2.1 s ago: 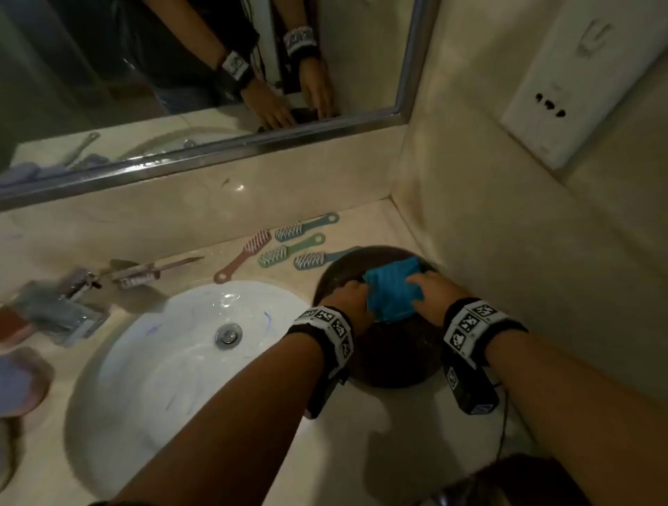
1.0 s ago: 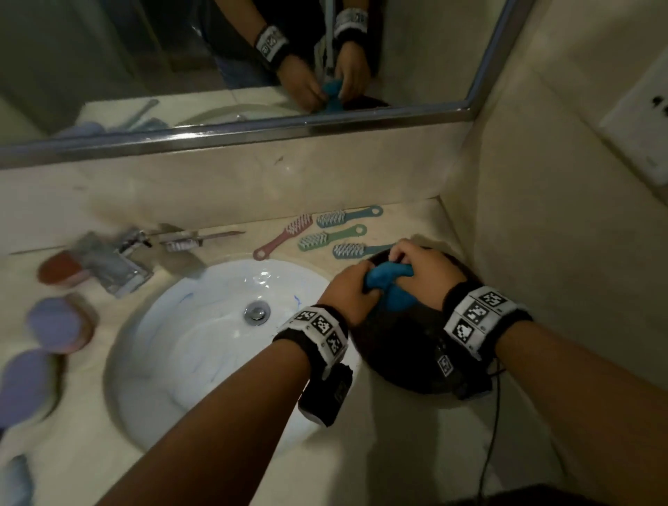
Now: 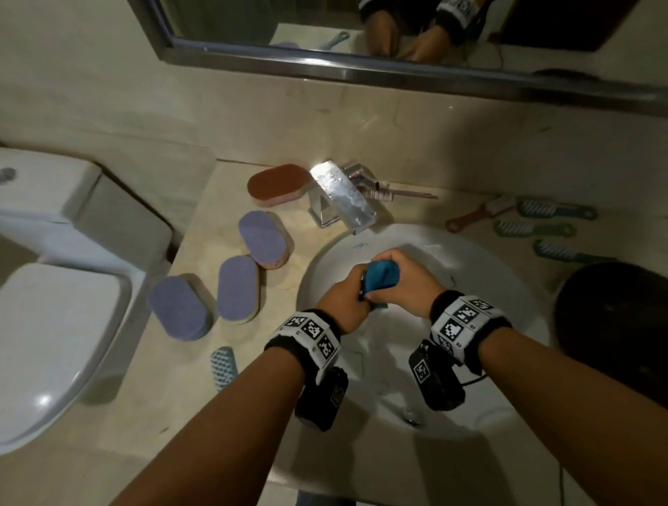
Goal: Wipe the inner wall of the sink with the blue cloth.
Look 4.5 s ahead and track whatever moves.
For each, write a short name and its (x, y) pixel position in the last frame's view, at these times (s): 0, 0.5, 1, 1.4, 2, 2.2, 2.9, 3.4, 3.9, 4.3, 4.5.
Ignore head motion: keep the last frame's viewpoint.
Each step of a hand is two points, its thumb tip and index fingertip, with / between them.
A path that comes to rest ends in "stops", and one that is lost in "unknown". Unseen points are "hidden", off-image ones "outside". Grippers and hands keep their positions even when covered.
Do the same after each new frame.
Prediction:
blue cloth: (380, 278) (373, 282) (376, 287) (375, 287) (354, 271) (343, 282) (351, 281) (355, 262) (354, 261) (358, 259) (344, 268)
purple and orange oval sponge: (264, 239) (264, 239) (259, 232) (243, 219) (245, 224) stops
left hand: (376, 298)/(372, 268) (326, 303)/(322, 265) (286, 260)/(289, 236) (274, 243)/(281, 219) (319, 298)/(310, 245) (317, 302)/(310, 248) (312, 301)/(307, 248) (302, 276)/(309, 237) stops
right hand: (365, 298)/(373, 268) (374, 281)/(381, 264) (381, 285)/(382, 270) (376, 276)/(375, 258) (359, 264)/(354, 251) (341, 287)/(339, 267) (343, 295)/(340, 282) (360, 257)/(357, 250) (359, 258)/(355, 254) (362, 250)/(363, 246) (346, 263)/(346, 259)

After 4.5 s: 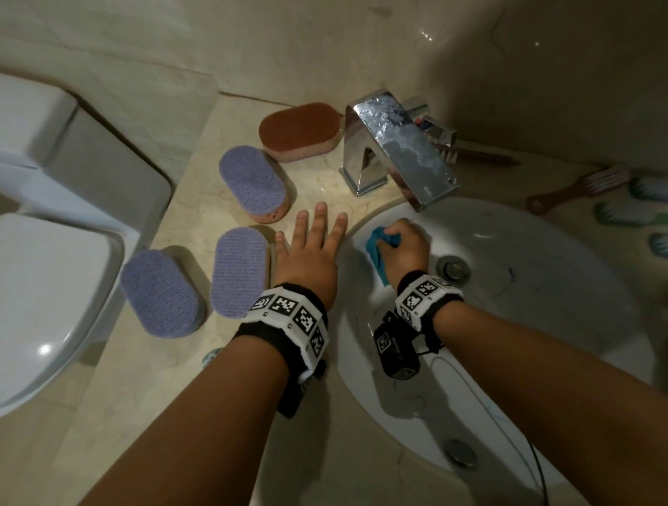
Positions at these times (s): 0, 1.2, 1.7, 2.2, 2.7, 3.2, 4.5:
blue cloth: (379, 250) (376, 269) (381, 277) (386, 271) (380, 284) (346, 283) (348, 296)
left hand: (326, 259)/(340, 206) (324, 260)/(341, 208) (320, 263)/(338, 208) (324, 264)/(339, 209) (322, 279)/(330, 225) (319, 285)/(327, 234) (325, 311)/(323, 249)
right hand: (382, 243)/(383, 239) (385, 264)/(376, 248) (381, 271)/(380, 263) (390, 259)/(388, 250) (384, 283)/(377, 275) (341, 277)/(343, 262) (344, 281)/(345, 271)

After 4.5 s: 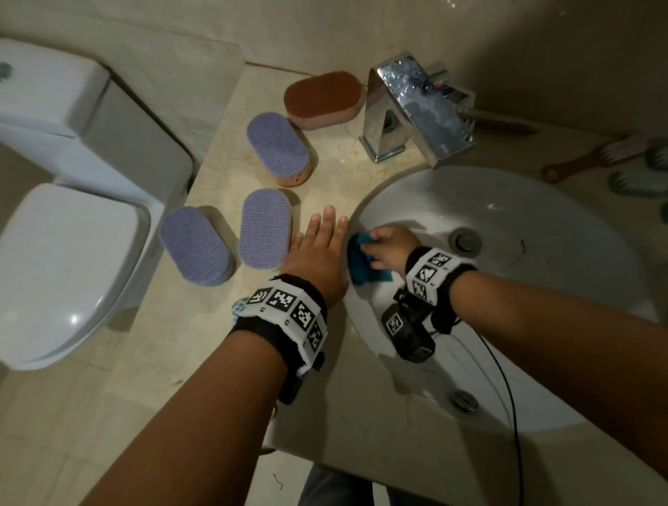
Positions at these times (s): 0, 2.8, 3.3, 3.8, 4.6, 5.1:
blue cloth: (363, 261) (386, 302) (393, 294) (400, 257) (422, 228) (417, 226)
right hand: (360, 246)/(361, 237) (394, 319)/(372, 287) (398, 319)/(387, 281) (397, 278)/(392, 249) (422, 245)/(423, 223) (413, 234)/(416, 220)

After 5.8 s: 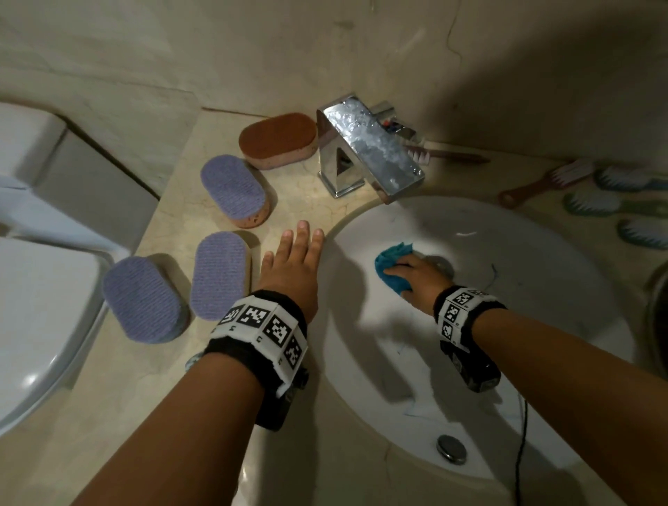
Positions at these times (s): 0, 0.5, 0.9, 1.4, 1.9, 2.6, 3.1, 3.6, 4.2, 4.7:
blue cloth: (392, 266) (386, 272) (397, 230) (397, 231) (393, 226) (429, 214) (380, 251) (374, 263) (364, 300) (353, 309)
left hand: (300, 283)/(316, 224) (306, 280)/(316, 219) (344, 269)/(332, 204) (335, 276)/(333, 206) (332, 275)/(333, 206) (333, 275)/(333, 206) (333, 275)/(333, 206) (332, 277)/(332, 207) (336, 310)/(317, 236) (345, 390)/(299, 279)
right hand: (401, 288)/(388, 265) (398, 282)/(380, 265) (427, 259)/(402, 228) (403, 225)/(416, 216) (398, 214)/(401, 215) (425, 216)/(442, 209) (384, 265)/(373, 247) (380, 270)/(373, 250) (373, 305)/(359, 291) (359, 315)/(352, 288)

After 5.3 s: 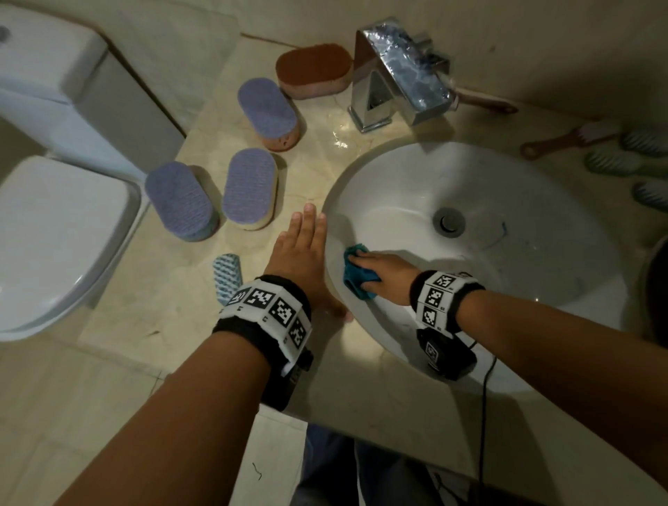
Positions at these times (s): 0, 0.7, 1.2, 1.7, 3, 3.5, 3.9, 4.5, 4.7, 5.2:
blue cloth: (358, 272) (384, 317) (404, 326) (409, 306) (421, 279) (414, 270) (411, 231) (442, 171) (455, 175) (468, 172)
left hand: (350, 316)/(318, 211) (351, 315)/(319, 210) (351, 314)/(319, 209) (350, 314)/(319, 208) (349, 315)/(323, 208) (357, 235)/(333, 162) (336, 179)/(347, 127) (349, 168)/(352, 126) stops
right hand: (362, 285)/(351, 256) (386, 321)/(368, 303) (407, 331)/(387, 314) (411, 306)/(390, 295) (431, 277)/(412, 262) (415, 268)/(401, 252) (415, 239)/(413, 210) (447, 173)/(471, 167) (460, 174)/(494, 182) (457, 174)/(488, 176)

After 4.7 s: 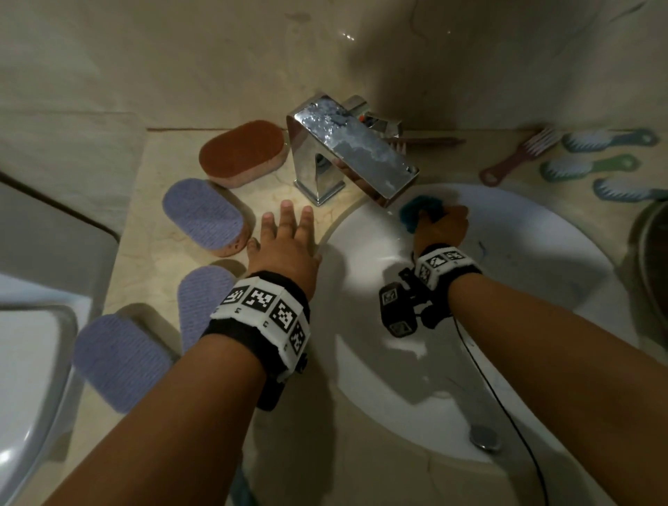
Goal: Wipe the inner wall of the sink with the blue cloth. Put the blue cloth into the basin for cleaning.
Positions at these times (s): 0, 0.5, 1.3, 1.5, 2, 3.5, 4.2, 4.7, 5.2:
blue cloth: (421, 212) (433, 206) (397, 227) (379, 247) (377, 264) (541, 322) (538, 327) (554, 311) (526, 316)
left hand: (317, 248)/(305, 201) (319, 251)/(305, 201) (317, 252)/(304, 201) (318, 252)/(305, 200) (317, 254)/(304, 201) (530, 313)/(513, 279) (505, 291)/(542, 287) (556, 320)/(538, 282) (523, 319)/(517, 290)
right hand: (426, 211)/(460, 209) (424, 212)/(452, 205) (395, 228)/(409, 223) (376, 245)/(383, 243) (376, 267)/(378, 257) (549, 320)/(575, 323) (538, 319)/(531, 305) (564, 303)/(567, 279) (588, 306)/(568, 252)

